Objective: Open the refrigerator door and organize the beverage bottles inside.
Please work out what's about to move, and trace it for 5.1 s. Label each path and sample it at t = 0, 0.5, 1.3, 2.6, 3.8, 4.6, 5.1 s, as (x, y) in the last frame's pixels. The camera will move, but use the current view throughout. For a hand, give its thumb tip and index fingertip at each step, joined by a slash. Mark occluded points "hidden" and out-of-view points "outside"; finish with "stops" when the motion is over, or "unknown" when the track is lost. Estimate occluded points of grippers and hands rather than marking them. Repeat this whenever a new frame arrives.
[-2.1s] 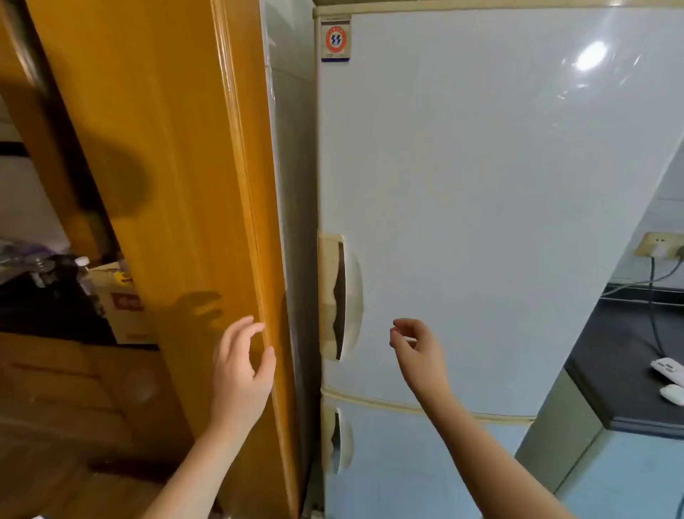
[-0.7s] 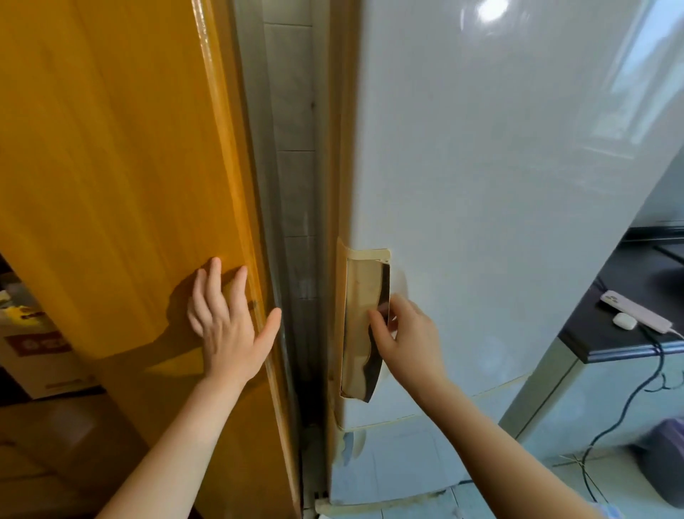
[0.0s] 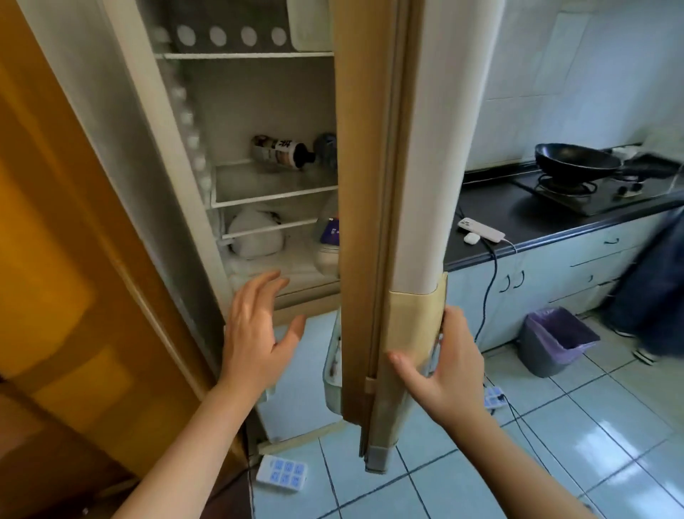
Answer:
white upper refrigerator door: (401, 214) (529, 194) (420, 156) stops
blue sports drink bottle: (326, 150) (326, 150) (326, 150) (326, 150) (332, 156) (326, 131) (318, 132)
left hand: (304, 311)/(289, 278) (451, 307)/(427, 261) (455, 210)/(443, 170) (373, 191)/(363, 184) (288, 170)/(296, 141) (291, 135)/(283, 115) (290, 123)/(267, 118)
right hand: (388, 348)/(417, 316) (645, 338)/(650, 310) (583, 227)/(599, 212) (436, 201)/(430, 193) (332, 171)/(345, 160) (326, 115)/(329, 101) (318, 88)/(318, 84)

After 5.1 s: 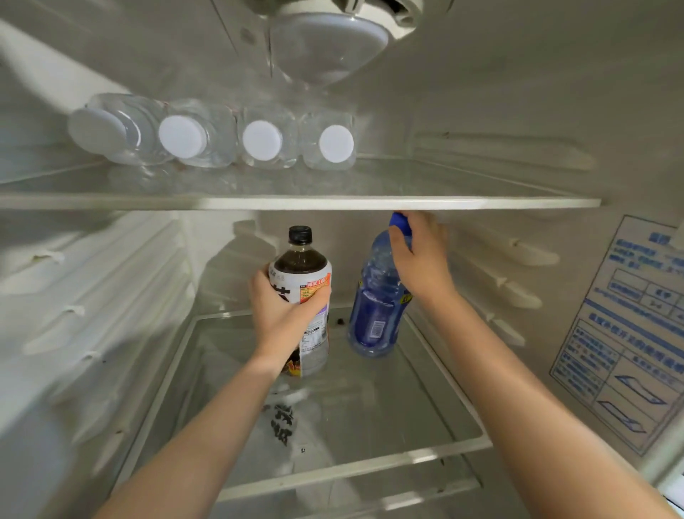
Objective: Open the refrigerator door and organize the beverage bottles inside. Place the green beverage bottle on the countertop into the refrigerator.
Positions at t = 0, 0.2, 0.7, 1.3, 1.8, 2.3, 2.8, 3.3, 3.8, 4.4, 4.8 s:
iced tea bottle with black cap: (299, 305) (300, 304) (302, 301) (305, 292) (326, 279) (338, 268) (338, 268) (331, 276) (331, 276) hidden hidden
blue sports drink bottle: (381, 291) (374, 292) (373, 290) (383, 288) (385, 270) (386, 260) (387, 261) (382, 267) (382, 267) hidden hidden
left hand: (331, 292)/(288, 270) (323, 311)/(286, 269) (315, 329)/(287, 288) (314, 340)/(296, 299) (339, 319)/(307, 289) (352, 310)/(316, 282) (352, 311)/(318, 284) (350, 318)/(333, 294) outside unknown
right hand: (397, 229)/(394, 218) (383, 227)/(376, 218) (370, 328)/(380, 288) (372, 333)/(386, 300) (373, 308)/(401, 294) (373, 298)/(401, 290) (372, 302)/(402, 286) (400, 350)/(411, 331) outside unknown

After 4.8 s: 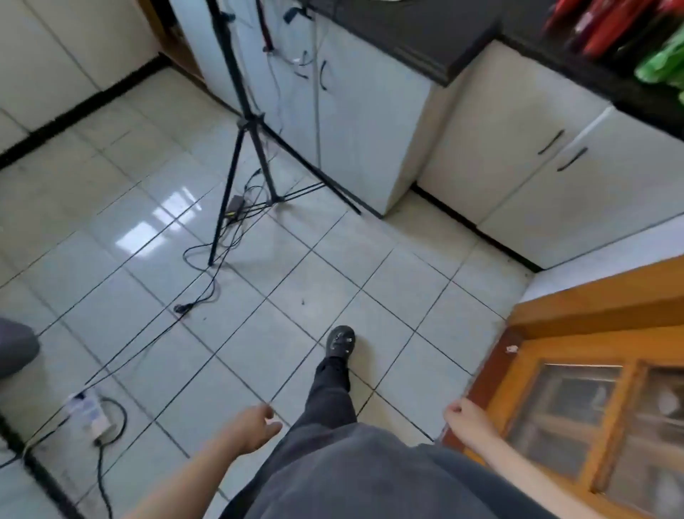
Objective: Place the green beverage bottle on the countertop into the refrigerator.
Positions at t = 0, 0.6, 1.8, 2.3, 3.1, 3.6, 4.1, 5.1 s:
green beverage bottle: hidden outside outside outside (607, 89) (516, 182) (415, 465) hidden
green beverage bottle: (663, 61) (663, 61) (663, 61) outside (663, 69) (529, 150) (376, 340) outside
left hand: (280, 418)/(271, 414) (429, 228)/(419, 229) outside outside (645, 46)/(649, 17) (536, 157)/(522, 132) (416, 474)/(384, 505) unknown
right hand: (447, 414)/(443, 421) (545, 333)/(538, 335) outside outside outside (576, 87)/(559, 96) (418, 364)/(398, 354) unknown

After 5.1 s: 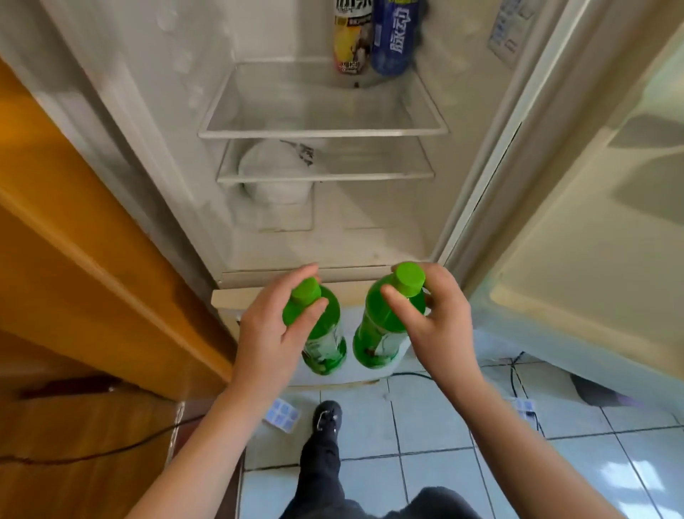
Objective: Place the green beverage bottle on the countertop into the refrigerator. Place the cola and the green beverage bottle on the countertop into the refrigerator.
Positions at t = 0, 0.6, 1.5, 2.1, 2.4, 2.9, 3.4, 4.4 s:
green beverage bottle: (317, 330) (335, 91) (371, 16) (371, 38) (374, 35) (376, 20) outside hidden
green beverage bottle: (387, 319) (382, 78) (411, 22) (412, 28) (415, 26) (416, 11) (407, 0) hidden
left hand: (326, 301)/(318, 266) (356, 83)/(362, 46) outside (368, 98)/(356, 53) (369, 90)/(363, 52) (373, 71)/(358, 46) (387, 100)/(391, 85) outside
right hand: (387, 286)/(390, 280) (392, 65)/(391, 71) outside (391, 94)/(420, 52) (397, 85)/(427, 46) (397, 74)/(429, 42) (421, 120)/(426, 104) outside

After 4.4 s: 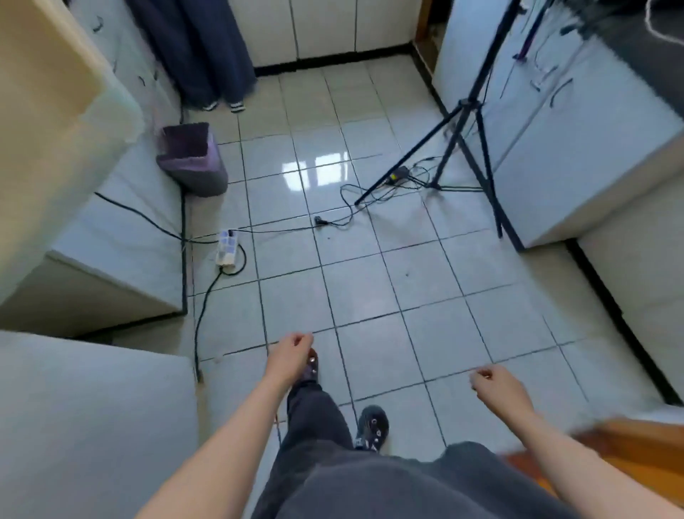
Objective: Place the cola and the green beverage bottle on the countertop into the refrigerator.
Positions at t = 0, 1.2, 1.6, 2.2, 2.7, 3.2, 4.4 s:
green beverage bottle: hidden outside outside outside outside outside (552, 223)
cola bottle with yellow cap: hidden outside outside outside outside outside (526, 313)
left hand: (306, 337)/(307, 356) outside outside outside outside outside (555, 279)/(539, 271)
right hand: (468, 378)/(467, 386) outside outside outside outside outside (579, 189)/(564, 188)

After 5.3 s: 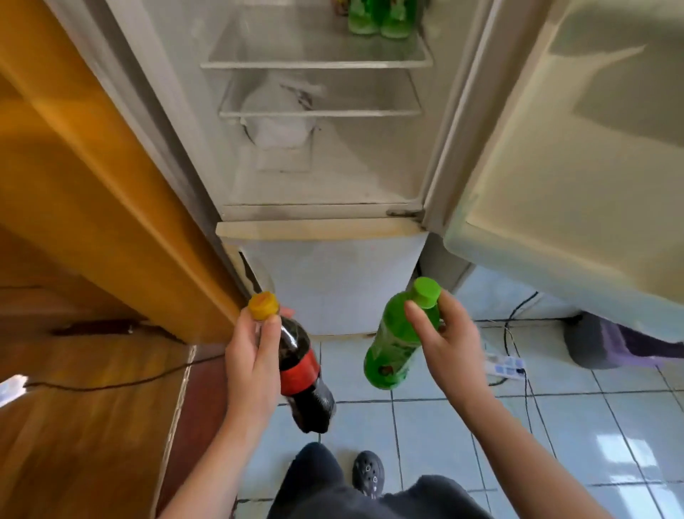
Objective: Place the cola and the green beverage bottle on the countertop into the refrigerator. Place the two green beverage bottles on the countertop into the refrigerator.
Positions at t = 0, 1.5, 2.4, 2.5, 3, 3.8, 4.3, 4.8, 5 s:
green beverage bottle: (399, 335) outside outside outside outside outside hidden hidden hidden
cola bottle with yellow cap: (296, 367) outside outside outside outside outside hidden hidden hidden
left hand: (273, 315)/(289, 310) outside (350, 35)/outside (347, 42)/(335, 2) (357, 30)/outside (372, 99)/(380, 82) (350, 334)/(350, 333) outside outside
right hand: (405, 305)/(404, 300) outside outside (369, 18)/outside (380, 16)/outside (406, 110)/(406, 98) (387, 403)/(388, 399) outside outside

